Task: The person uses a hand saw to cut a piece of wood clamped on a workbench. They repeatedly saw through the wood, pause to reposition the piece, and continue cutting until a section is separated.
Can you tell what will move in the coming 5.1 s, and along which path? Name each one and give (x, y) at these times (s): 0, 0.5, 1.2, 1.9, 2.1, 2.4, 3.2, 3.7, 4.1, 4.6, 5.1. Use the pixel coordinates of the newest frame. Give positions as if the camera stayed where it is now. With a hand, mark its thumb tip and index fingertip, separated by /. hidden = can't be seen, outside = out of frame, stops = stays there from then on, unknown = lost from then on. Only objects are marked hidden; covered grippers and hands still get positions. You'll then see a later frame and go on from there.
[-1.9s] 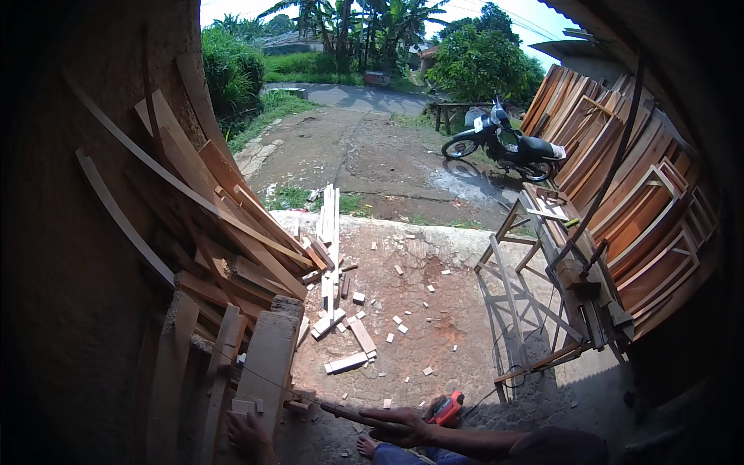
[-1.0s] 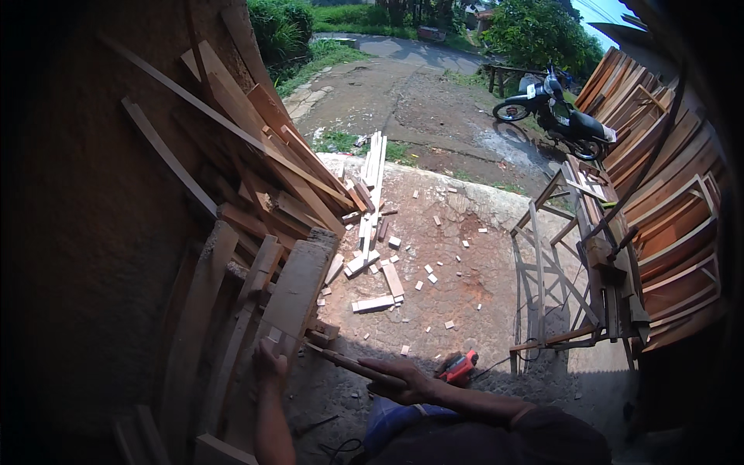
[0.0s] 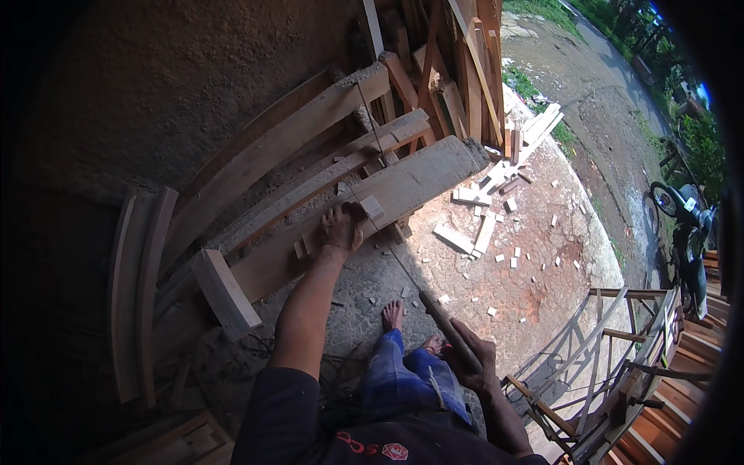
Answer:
hand saw with wooden handle: (412, 279) (418, 290) (386, 246) (414, 234) (415, 242) (398, 239) (396, 243) (399, 240) (397, 240) (395, 234) (386, 227)
left hand: (356, 227)/(346, 210) (354, 230)/(344, 208) (351, 228)/(342, 207) (342, 211)/(332, 191) (344, 204)/(337, 193) (348, 204)/(344, 199) (346, 188)/(342, 191) stops
right hand: (441, 347)/(450, 316) (449, 358)/(457, 329) (416, 308)/(421, 278) (453, 329)/(469, 297) (447, 326)/(462, 295) (436, 323)/(448, 291) (437, 317)/(446, 288) (440, 310)/(448, 281) (439, 312)/(446, 282) (433, 299)/(439, 269) (415, 284)/(421, 254)

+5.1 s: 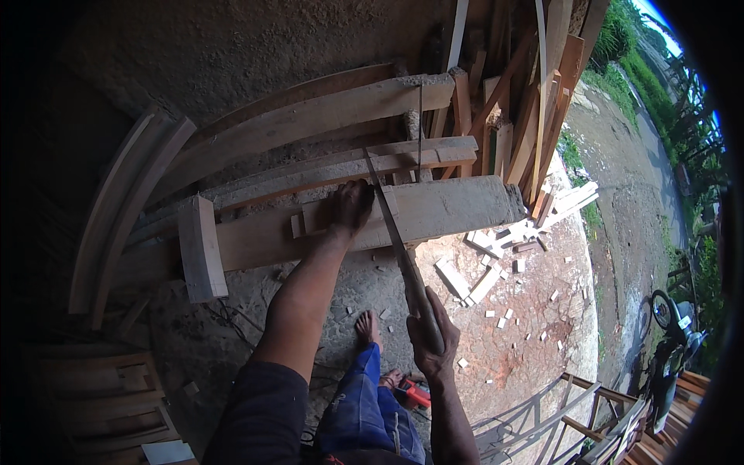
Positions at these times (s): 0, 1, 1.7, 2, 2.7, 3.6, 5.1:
hand saw with wooden handle: (400, 248) (403, 279) (402, 288) (393, 257) (407, 310) (406, 304) (404, 297)
left hand: (369, 191)/(363, 193) (364, 177)/(357, 181) (364, 186)/(359, 187) stops
right hand: (408, 321)/(427, 290) (411, 372)/(435, 343) (410, 381)/(436, 354) (406, 336)/(424, 311) (416, 389)/(436, 368) (414, 381)/(429, 361) (412, 374)/(427, 354)

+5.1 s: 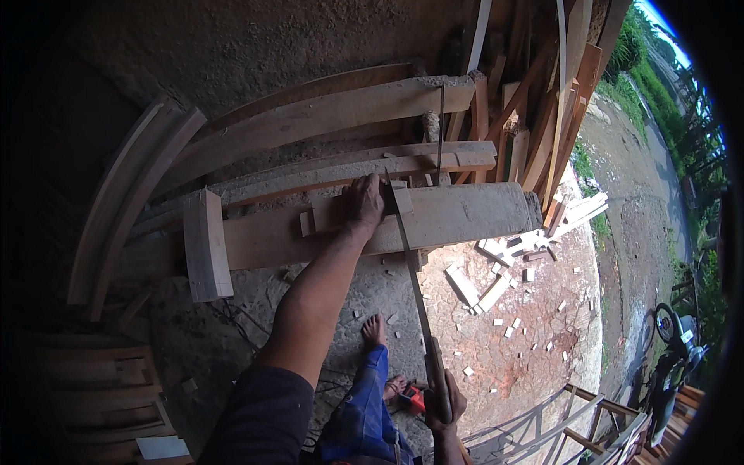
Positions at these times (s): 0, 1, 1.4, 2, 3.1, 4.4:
hand saw with wooden handle: (421, 305) (413, 257) (421, 277) (417, 235) (486, 302) (534, 374)
short reddish wood block: (352, 209) (355, 211) (354, 214) (359, 211) (368, 203) (428, 319)
left hand: (379, 186)/(376, 186) (379, 190)/(376, 190) (383, 192)/(375, 190) (386, 191)/(378, 188) (408, 187)/(409, 181) (443, 321)/(440, 320)
right hand: (426, 384)/(442, 364) (417, 347)/(439, 322) (422, 370)/(445, 344) (415, 310)/(436, 277) (444, 389)/(485, 367) (488, 445)/(517, 437)

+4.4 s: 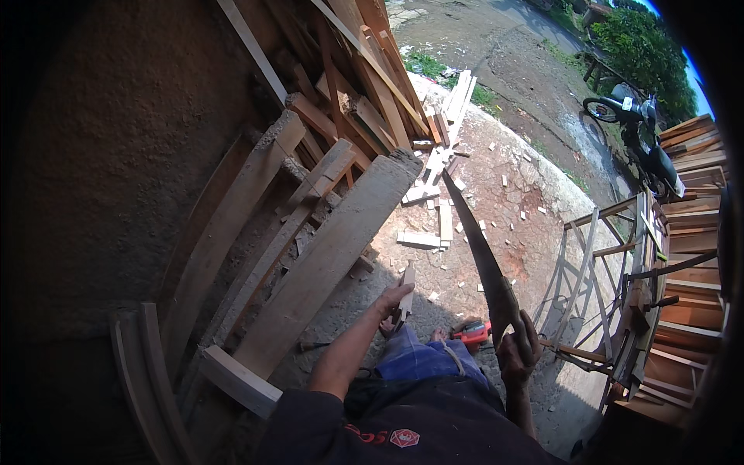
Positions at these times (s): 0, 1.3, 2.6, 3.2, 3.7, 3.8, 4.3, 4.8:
hand saw with wooden handle: (491, 273) (428, 242) (368, 287) (366, 289) (368, 292) (368, 293) (366, 292) (363, 289)
short reddish wood block: (405, 293) hidden (402, 219) stops
short pale wood block: (242, 378) (233, 362) (282, 301) (291, 297) stops
left hand: (414, 285)/(414, 284) (273, 352)/(246, 359) (308, 271)/(294, 262) (305, 249)/(301, 252) stops
right hand: (506, 339)/(517, 319) (478, 297)/(480, 281) (423, 344)/(425, 308) (423, 339)/(422, 313) (424, 339)/(422, 313) (422, 340)/(420, 314) (419, 337)/(418, 313) (414, 334)/(413, 308)

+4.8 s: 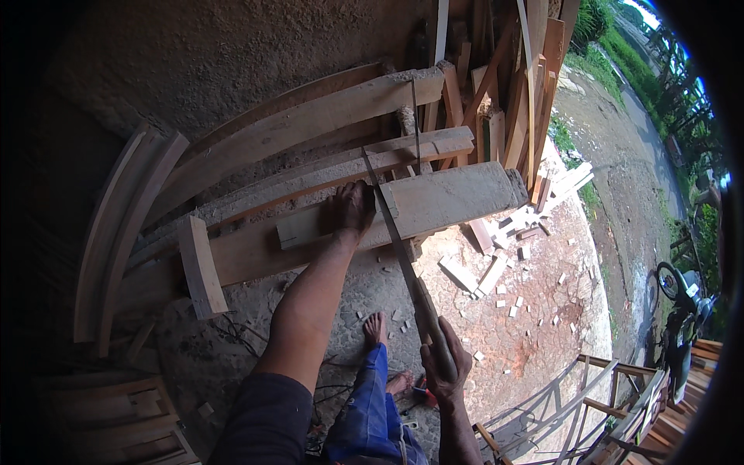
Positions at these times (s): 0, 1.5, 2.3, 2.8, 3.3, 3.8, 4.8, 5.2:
hand saw with wooden handle: (407, 265) (414, 290) (414, 289) (415, 294) (414, 300) (414, 301) (416, 302) (423, 253)
right hand: (422, 349)/(441, 321) (428, 375)/(449, 349) (428, 374)/(447, 351) (429, 376)/(446, 355) (425, 379)/(445, 358) (426, 382)/(446, 359) (428, 381)/(446, 360) (424, 326)/(447, 305)

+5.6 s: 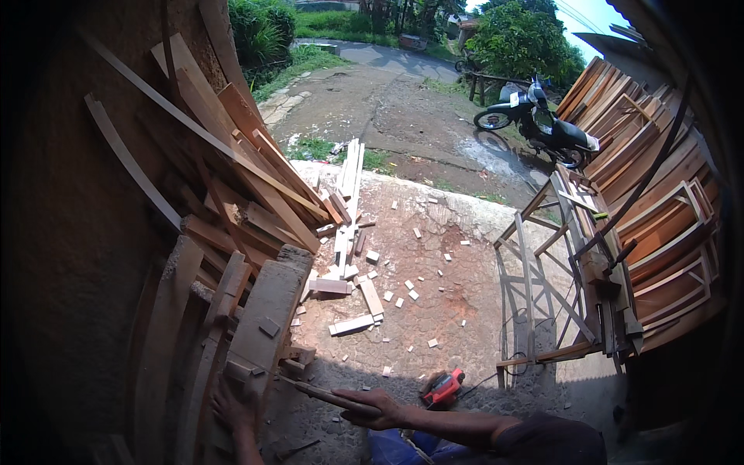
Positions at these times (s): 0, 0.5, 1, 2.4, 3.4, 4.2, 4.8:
hand saw with wooden handle: (305, 387) (296, 383) (288, 401) (286, 403) (268, 397) (299, 410) (271, 396)
left hand: (253, 394)/(219, 379) (250, 383)/(223, 371) (248, 389)/(234, 383) (250, 389)/(236, 381) (250, 391)/(240, 386) (250, 391)/(235, 384) (233, 385)/(227, 380)
right hand: (348, 418)/(336, 390) (354, 423)/(342, 393) (364, 435)/(346, 408) (353, 435)/(335, 409) (322, 427)/(303, 399) (364, 435)/(342, 411) (340, 436)/(322, 405)

